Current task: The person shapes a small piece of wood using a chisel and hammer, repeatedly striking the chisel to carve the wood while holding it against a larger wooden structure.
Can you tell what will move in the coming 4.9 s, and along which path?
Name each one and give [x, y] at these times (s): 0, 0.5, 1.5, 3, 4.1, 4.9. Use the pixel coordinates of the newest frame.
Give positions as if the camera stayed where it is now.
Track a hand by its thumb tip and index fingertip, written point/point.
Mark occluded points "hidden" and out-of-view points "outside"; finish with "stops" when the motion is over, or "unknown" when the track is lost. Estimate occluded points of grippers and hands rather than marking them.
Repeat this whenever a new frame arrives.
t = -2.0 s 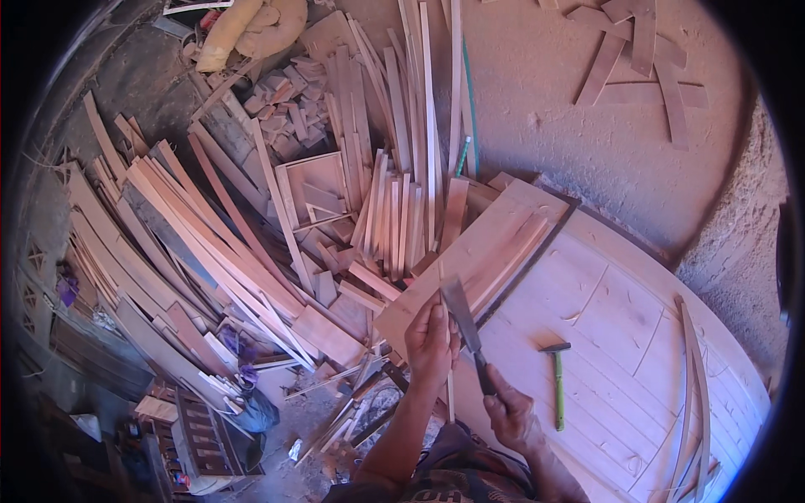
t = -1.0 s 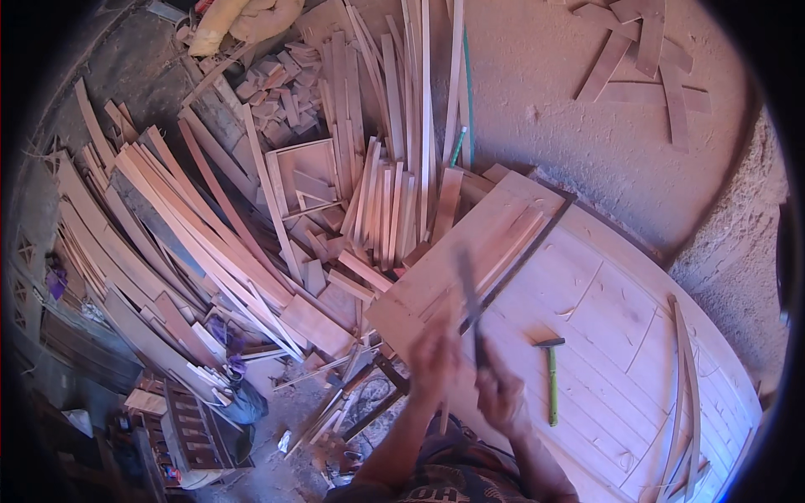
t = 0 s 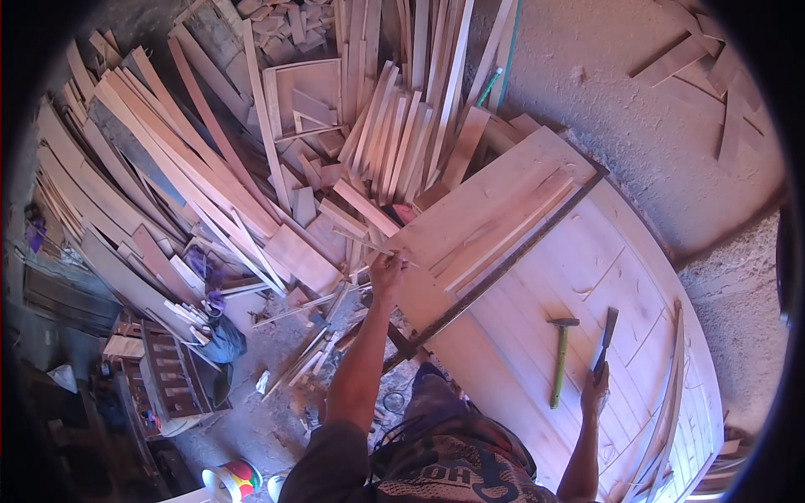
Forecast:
wide chisel with wooden handle: [605, 348] [588, 336] stops
green-handled hammer: [560, 357] [561, 355] [451, 266] [420, 190] [483, 179] [420, 235]
thin wooden stick: [377, 249] [398, 236] [414, 245] stops
left hand: [401, 253]/[402, 253] [415, 258]/[416, 255] [419, 257]/[417, 265] [428, 233]/[435, 237] [428, 235]/[434, 239] [427, 231]/[430, 244]
right hand: [592, 374]/[608, 361] [559, 365]/[573, 345] [479, 299]/[474, 261] [466, 254]/[452, 203] [458, 257]/[449, 210] [460, 272]/[451, 238]

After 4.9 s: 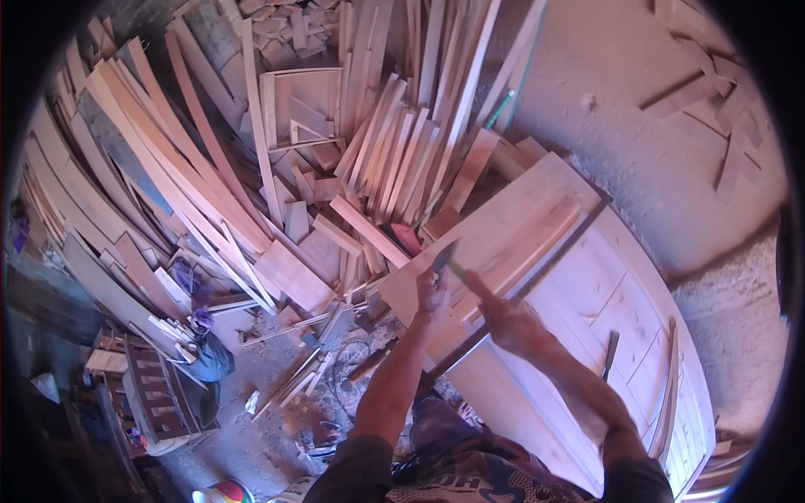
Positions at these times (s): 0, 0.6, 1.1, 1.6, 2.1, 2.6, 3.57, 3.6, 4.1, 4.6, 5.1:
wide chisel with wooden handle: [609, 361] [609, 361] [609, 361] [609, 361] [585, 381] [515, 323] [515, 331] [515, 330] [371, 329] [358, 347] [360, 307]
green-handled hammer: [465, 277] [500, 274] [468, 276] [599, 385] [586, 387] [573, 362] [590, 338] [590, 338] [523, 293] [337, 335] [294, 303]
left hand: [443, 259]/[445, 272] [443, 269]/[444, 283] [437, 271]/[439, 276] [415, 299]/[419, 285] [542, 382]/[561, 368] [508, 333]/[507, 323] [508, 336]/[508, 327] [502, 331]/[501, 323] [372, 309]/[357, 312] [396, 317]/[376, 318] [388, 292]/[380, 287]
right hand: [491, 307]/[484, 274] [494, 302]/[497, 258] [493, 312]/[484, 279] [596, 394]/[597, 394] [570, 403]/[571, 402] [563, 367]/[561, 360] [587, 344]/[594, 327] [586, 344]/[593, 327] [521, 312]/[520, 278] [370, 326]/[331, 325] [328, 303]/[314, 299]

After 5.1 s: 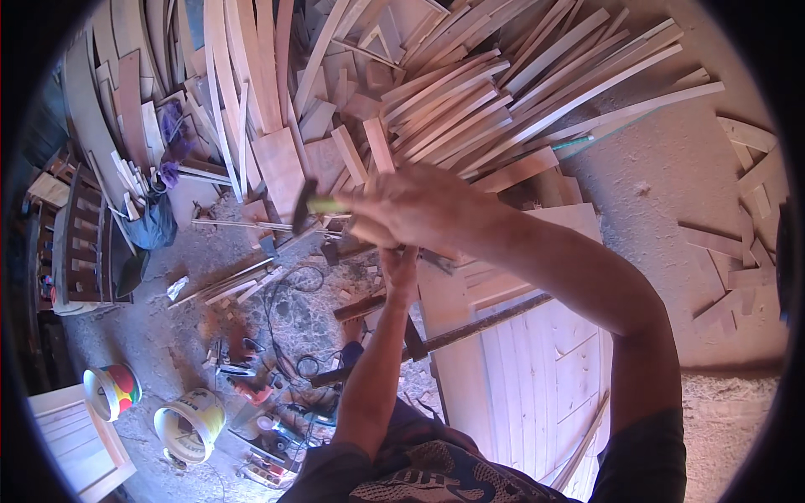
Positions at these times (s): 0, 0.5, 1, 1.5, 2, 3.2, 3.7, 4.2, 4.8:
wide chisel with wooden handle: [405, 246] [447, 210] [469, 220] [470, 211] [384, 201] [520, 393] [567, 410] [610, 423] [612, 385]
green-handled hammer: [333, 205] [444, 131] [525, 154] [519, 327] [479, 302] [570, 414] stops
thin wooden stick: [481, 264] [481, 264] [481, 264] [457, 251] [402, 230] [544, 367] [606, 379] [638, 381] [659, 340]
left hand: [414, 241]/[405, 232] [459, 205]/[453, 196] [483, 239]/[479, 222] [471, 225]/[467, 218] [404, 206]/[394, 212] [508, 394]/[514, 389] [571, 418]/[578, 409] [619, 392]/[623, 378] [639, 350]/[646, 339]
right hand: [383, 227]/[363, 213] [472, 135]/[447, 127] [532, 171]/[531, 153] [514, 333]/[519, 321] [473, 326]/[483, 302] [529, 420]/[514, 394] [522, 440]/[531, 416] [561, 458]/[580, 432] [560, 422]/[584, 404]

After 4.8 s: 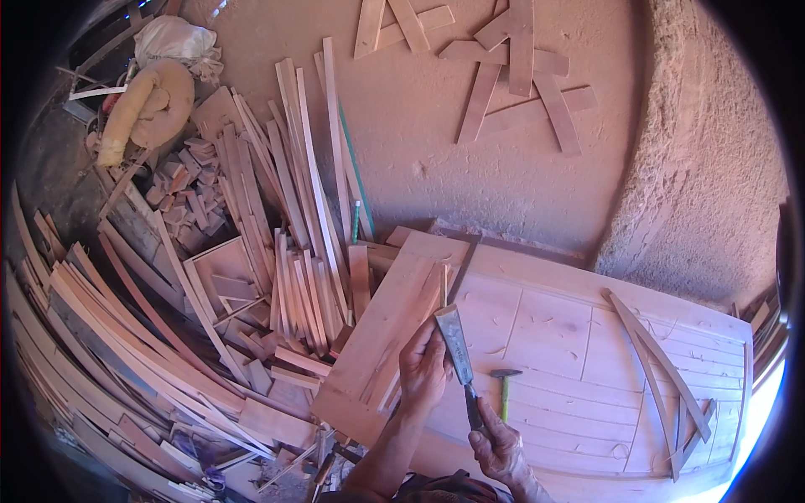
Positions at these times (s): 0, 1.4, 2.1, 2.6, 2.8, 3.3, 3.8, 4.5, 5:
wide chisel with wooden handle: [464, 375] [574, 277] [538, 308] [474, 360] [499, 328] [473, 362] [569, 286] [487, 345] [460, 358]
thin wooden stick: [444, 302] [487, 368] [518, 347] [465, 276] [484, 335] [456, 280] [476, 349] [466, 342] [436, 286]
left hand: [439, 333]/[447, 310] [468, 360]/[470, 339] [484, 357]/[488, 337] [457, 305]/[467, 288] [477, 355]/[484, 336] [448, 309]/[457, 290] [473, 379]/[476, 360] [456, 335]/[462, 315] [428, 314]/[437, 296]
right hand: [473, 436]/[484, 400] [542, 345]/[554, 316] [521, 369]/[529, 340] [482, 418]/[490, 386] [509, 381]/[518, 351] [482, 418]/[490, 387] [547, 345]/[555, 317] [495, 394]/[504, 363] [478, 415]/[484, 381]

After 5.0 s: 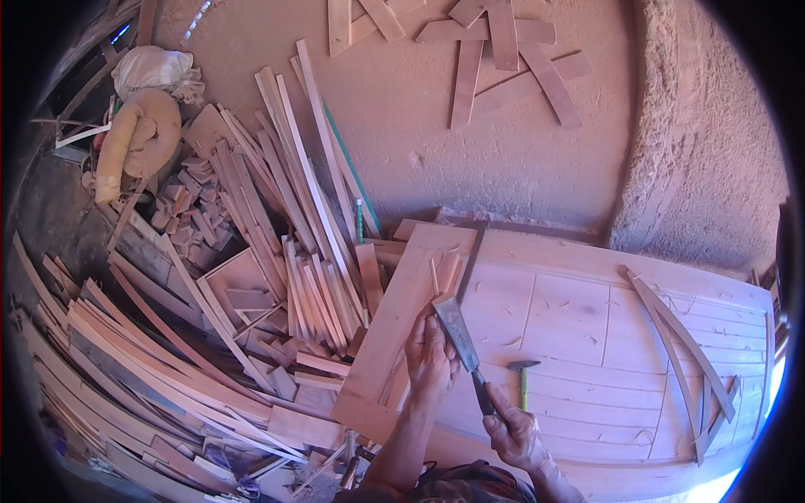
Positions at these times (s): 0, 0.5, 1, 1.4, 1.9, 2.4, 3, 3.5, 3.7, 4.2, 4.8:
wide chisel with wooden handle: [469, 361] [505, 336] [480, 359] [472, 367] [494, 340] [511, 307] [471, 353] [465, 361] [481, 332] [464, 344] [562, 360]
thin wooden stick: [436, 289] [447, 321] [457, 334] [444, 291] [443, 329] [495, 360] [447, 323] [442, 328] [458, 326] [444, 319] [397, 298]
left hand: [431, 320]/[440, 299] [446, 339]/[454, 317] [465, 350]/[468, 325] [445, 324]/[447, 299] [441, 325]/[450, 306] [465, 358]/[476, 339] [455, 345]/[458, 317] [437, 323]/[444, 302] [461, 350]/[469, 326] [447, 329]/[451, 307] [403, 298]/[411, 290]
right hand: [490, 419]/[495, 384] [512, 397]/[516, 365] [496, 414]/[502, 379] [491, 422]/[495, 389] [510, 395]/[515, 362] [506, 376]/[514, 342] [494, 394]/[502, 361] [483, 416]/[487, 382] [497, 384]/[504, 352] [485, 399]/[493, 364] [560, 400]/[576, 386]

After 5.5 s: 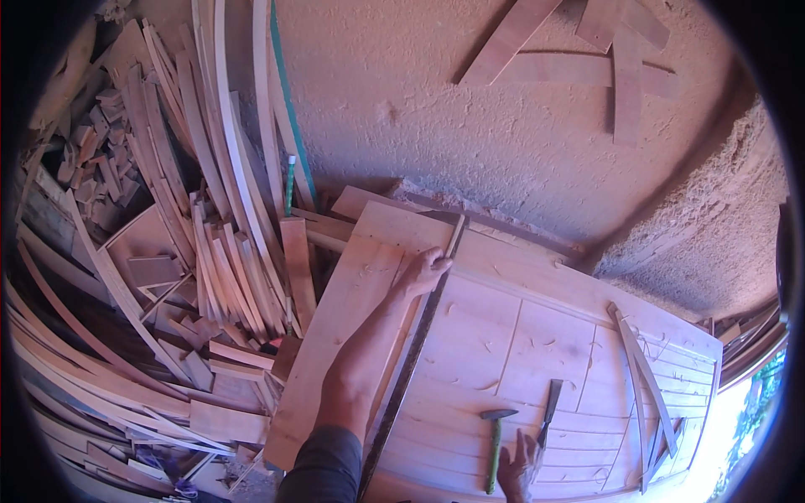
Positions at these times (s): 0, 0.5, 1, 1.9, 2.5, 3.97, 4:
green-handled hammer: [494, 448] [492, 440] [492, 430] [426, 184] [425, 206] [436, 178] [478, 176]
thin wooden stick: [434, 260] [393, 223] [405, 226] [410, 228] [416, 233] stops
left hand: [441, 258]/[436, 258] [401, 230]/[399, 226] [409, 236]/[406, 231] [413, 241]/[411, 234] [420, 242]/[411, 242] [414, 250]/[407, 247] [416, 249]/[410, 246]
right hand: [504, 453]/[522, 431] [487, 454]/[500, 444] [487, 443]/[495, 435] [455, 246]/[450, 197] [466, 255]/[458, 212] [458, 248]/[473, 193] [462, 252]/[477, 200]

